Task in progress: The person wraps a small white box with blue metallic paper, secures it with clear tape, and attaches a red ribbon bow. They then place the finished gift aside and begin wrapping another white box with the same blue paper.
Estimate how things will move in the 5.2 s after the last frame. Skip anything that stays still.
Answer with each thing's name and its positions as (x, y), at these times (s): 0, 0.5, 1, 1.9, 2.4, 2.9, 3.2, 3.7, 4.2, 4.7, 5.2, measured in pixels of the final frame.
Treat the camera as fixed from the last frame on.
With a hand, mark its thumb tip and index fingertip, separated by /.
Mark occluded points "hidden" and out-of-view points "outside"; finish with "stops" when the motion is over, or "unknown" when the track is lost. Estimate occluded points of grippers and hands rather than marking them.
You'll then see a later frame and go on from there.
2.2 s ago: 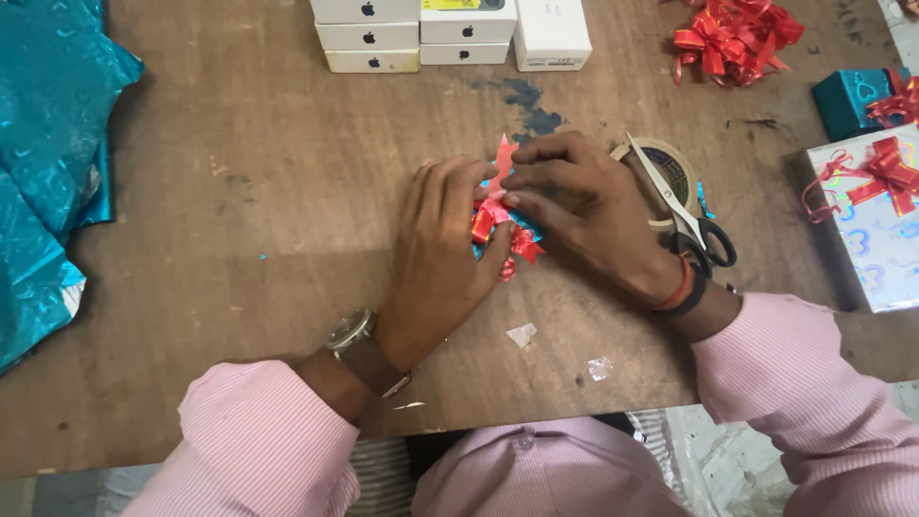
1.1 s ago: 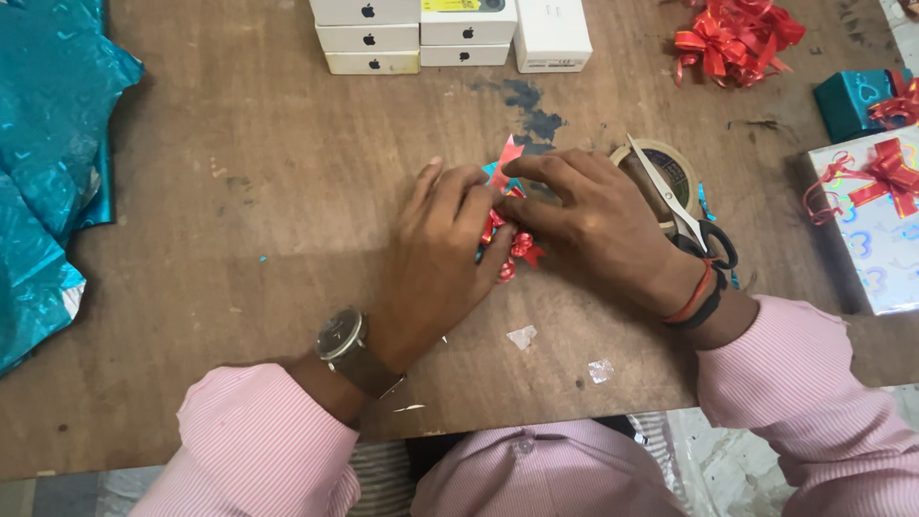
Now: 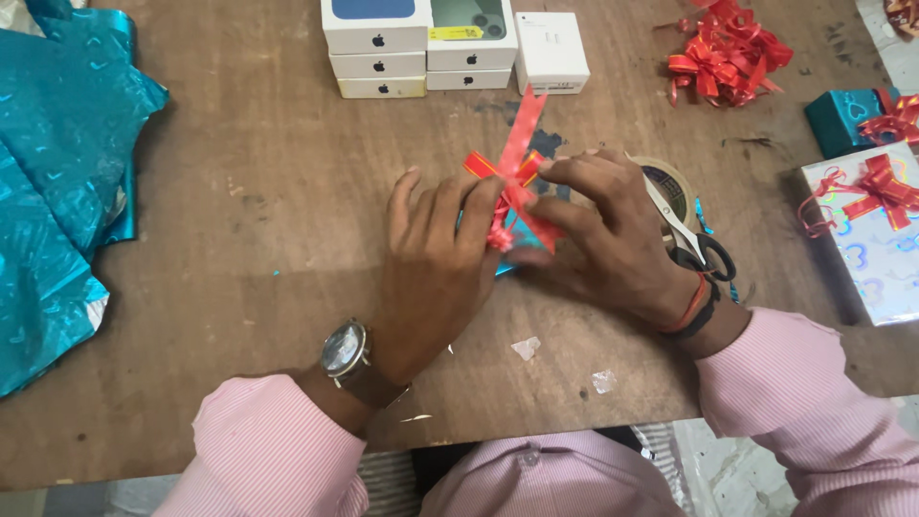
small blue wrapped gift box: (515, 234) (515, 234) (515, 234) (515, 234) (515, 234) (515, 234) (515, 234) (515, 234) (505, 238) (521, 234) (538, 193)
red ribbon bow: (511, 188) (516, 194) (516, 198) (515, 198) (505, 214) (498, 217) (495, 216) (503, 212) (502, 212) (503, 211) (523, 176)
left hand: (500, 236)/(495, 181) (493, 227)/(504, 196) (503, 233)/(505, 195) (487, 199)/(476, 165) (469, 192)/(471, 174) (466, 191)/(468, 176) (465, 191)/(465, 177) (493, 203)/(456, 157) (491, 210)/(458, 160) (508, 277)/(479, 136) (521, 251)/(477, 117)
right hand: (508, 259)/(531, 202) (531, 234)/(530, 216) (539, 224)/(530, 207) (543, 194)/(517, 188) (544, 199)/(536, 173) (530, 203)/(523, 185) (522, 204)/(517, 185) (520, 208)/(523, 182) (580, 165)/(582, 131) (622, 164)/(596, 118) (541, 222)/(555, 133)

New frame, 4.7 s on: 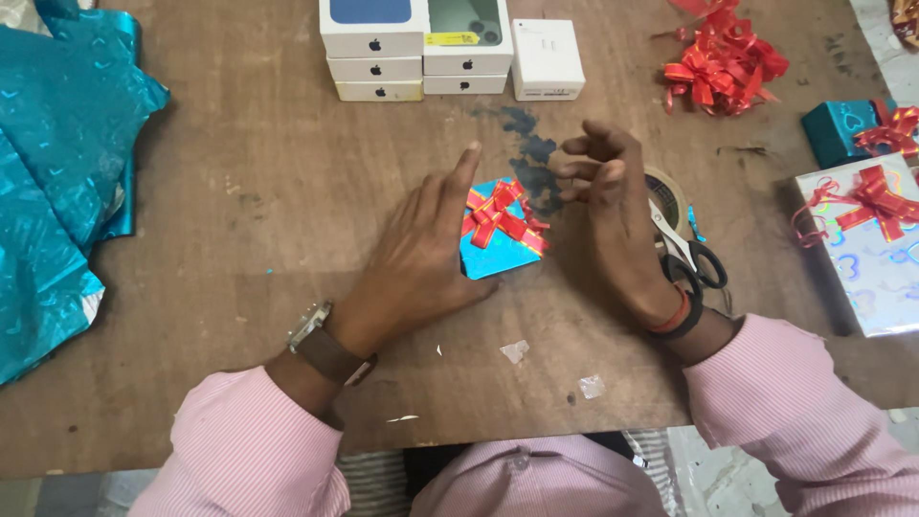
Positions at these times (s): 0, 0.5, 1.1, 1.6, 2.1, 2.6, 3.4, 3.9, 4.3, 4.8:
small blue wrapped gift box: (498, 233) (510, 191) (516, 185) (533, 186) (539, 188) (545, 198) (534, 199) (541, 200) (568, 189) (520, 191)
red ribbon bow: (494, 214) (513, 180) (513, 163) (516, 155) (522, 147) (516, 169) (491, 196) (537, 214) (578, 187) (530, 198)
left hand: (500, 280)/(470, 140) (511, 254)/(463, 120) (516, 259)/(441, 97) (512, 246)/(439, 99) (503, 234)/(439, 105) (510, 273)/(456, 123) (493, 239)/(458, 111) (467, 211)/(501, 139) (479, 205)/(484, 184) (457, 183)/(455, 189)
right hand: (610, 169)/(588, 124) (531, 225)/(548, 138) (548, 218)/(548, 141) (543, 244)/(566, 121) (595, 223)/(546, 129) (606, 232)/(590, 111) (640, 259)/(598, 125) (599, 178)/(527, 174) (634, 151)/(552, 150) (581, 176)/(518, 171)

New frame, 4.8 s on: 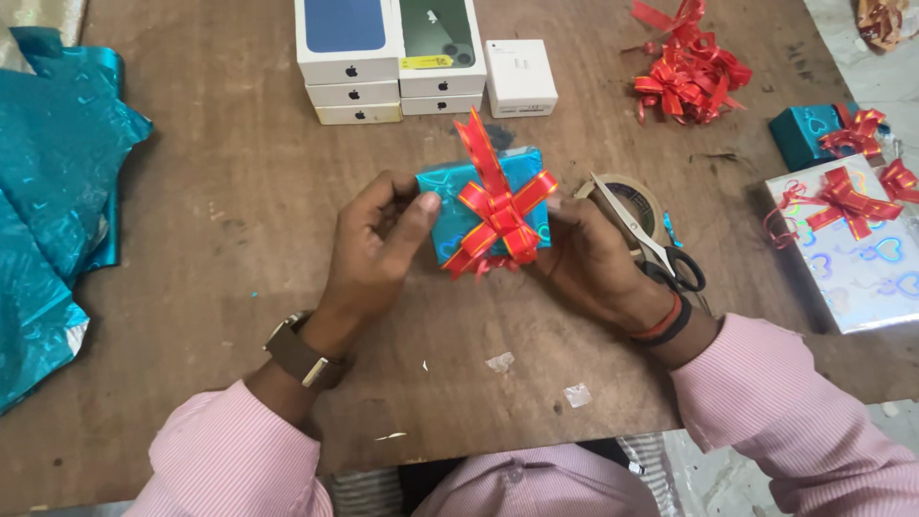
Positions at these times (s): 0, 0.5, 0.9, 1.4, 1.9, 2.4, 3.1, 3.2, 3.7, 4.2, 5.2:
small blue wrapped gift box: (484, 208) (480, 207) (475, 195) (474, 175) (501, 189) (495, 187) (491, 189) (489, 190) (628, 172) (807, 121) (743, 156)
red ribbon bow: (504, 213) (496, 201) (491, 197) (488, 193) (512, 234) (524, 213) (496, 176) (493, 180) (637, 153) (822, 94) (756, 128)
left hand: (431, 201)/(431, 206) (422, 188)/(424, 230) (428, 189)/(418, 145) (429, 190)/(413, 133) (441, 226)/(449, 170) (461, 230)/(436, 181) (476, 243)/(480, 215) (478, 247)/(484, 221) (488, 250)/(473, 215) (504, 274)/(494, 235) (476, 246)/(465, 227)
right hand: (551, 189)/(492, 187) (547, 214)/(537, 145) (544, 194)/(541, 178) (556, 190)/(538, 172) (571, 183)/(549, 154) (632, 193)/(560, 142) (508, 258)/(584, 116) (508, 261)/(580, 117) (637, 243)/(720, 106) (785, 155)/(875, 44) (531, 272)/(527, 232)

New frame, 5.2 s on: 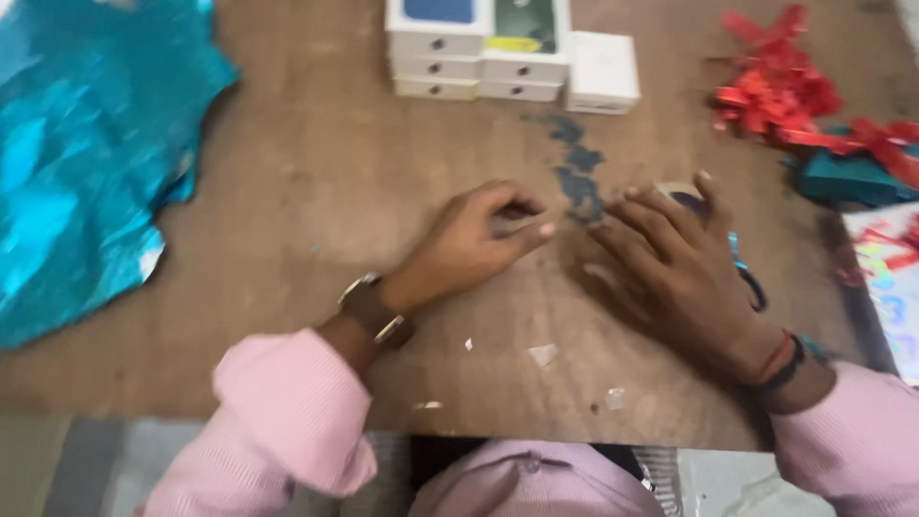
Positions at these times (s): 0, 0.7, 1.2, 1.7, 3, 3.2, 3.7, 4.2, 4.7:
small blue metallic paper sheet: (69, 230) (69, 230) (23, 217) (43, 210) (65, 228) (8, 169) (123, 190) (482, 241) (521, 254)
large blue metallic paper sheet: (108, 86) (108, 86) (108, 86) (108, 86) (108, 86) (83, 192) (55, 100) outside (139, 138)
left hand: (546, 229)/(534, 210) (239, 210)/(212, 155) (113, 237)/(101, 217) outside (175, 260)/(160, 259) (198, 237)/(186, 226) (154, 170)/(76, 137) (178, 114)/(119, 77) (514, 248)/(500, 171)
right hand: (594, 264)/(599, 222) (565, 293)/(566, 268) (565, 288)/(568, 266) (565, 293)/(569, 272) (180, 241)/(122, 200) (158, 197)/(99, 147) (325, 214)/(266, 162) (594, 304)/(555, 266) (621, 276)/(605, 241)

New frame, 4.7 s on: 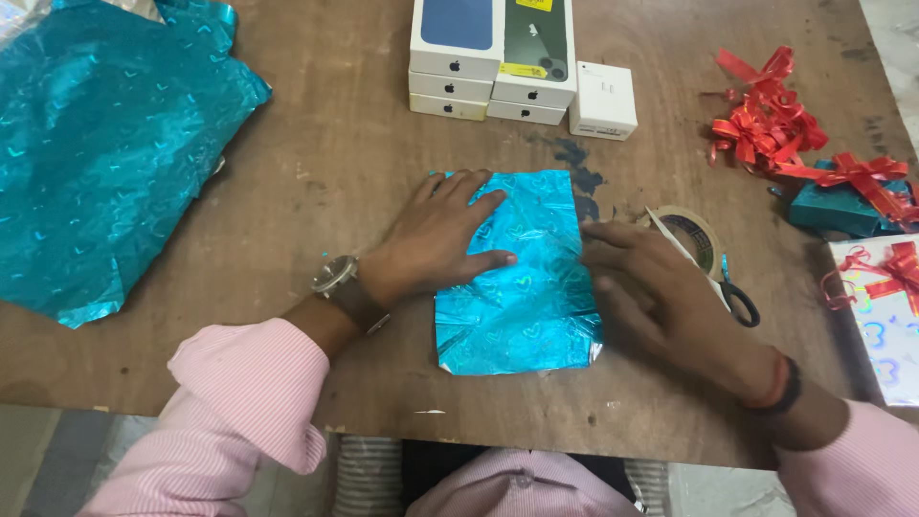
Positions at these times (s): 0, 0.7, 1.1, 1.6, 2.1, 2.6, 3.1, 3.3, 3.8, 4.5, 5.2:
small blue metallic paper sheet: (515, 273) (515, 272) (515, 272) (515, 272) (515, 272) (515, 272) (523, 262) (534, 288) stops
small white charger box: (603, 99) (603, 99) (603, 99) (603, 99) (603, 99) (603, 99) (603, 99) (603, 99) (603, 99) (611, 98) (548, 237)
left hand: (509, 268)/(499, 194) (512, 293)/(505, 197) (515, 291)/(508, 193) (527, 309)/(530, 211) (529, 316)/(517, 211) (528, 315)/(516, 206) (518, 269)/(508, 173) (534, 311)/(535, 208) (542, 321)/(539, 222) (550, 331)/(544, 230) (537, 286)/(538, 173)
right hand: (610, 299)/(595, 265) (515, 319)/(546, 228) (517, 322)/(543, 227) (515, 332)/(534, 240) (554, 336)/(564, 268) (578, 343)/(585, 259) (575, 356)/(584, 281) (577, 347)/(587, 275) (620, 209)/(641, 166) (592, 126)/(641, 80) (575, 289)/(574, 201)

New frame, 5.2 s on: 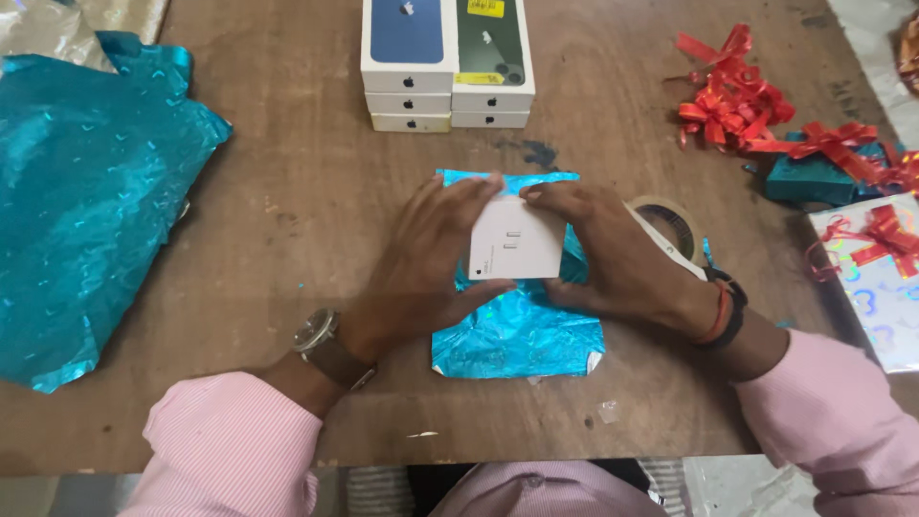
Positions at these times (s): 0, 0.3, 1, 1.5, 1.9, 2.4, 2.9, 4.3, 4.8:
small blue metallic paper sheet: (517, 284) (517, 284) (517, 284) (517, 284) (517, 284) (517, 284) (517, 284) (468, 214) (492, 207)
small white charger box: (517, 237) (516, 243) (505, 249) (509, 250) (509, 248) (505, 254) (505, 253) (506, 252) (505, 243)
left hand: (509, 291)/(492, 177) (504, 302)/(490, 182) (480, 252)/(467, 175) (484, 269)/(474, 197) (478, 257)/(462, 210) (493, 284)/(473, 200) (494, 299)/(484, 214) (485, 268)/(483, 221) (479, 248)/(484, 207)
right hand: (551, 287)/(536, 199) (550, 293)/(533, 204) (538, 299)/(530, 210) (541, 300)/(529, 209) (543, 298)/(529, 209) (538, 306)/(522, 222) (548, 338)/(531, 273) (544, 270)/(545, 253) (535, 261)/(539, 248)

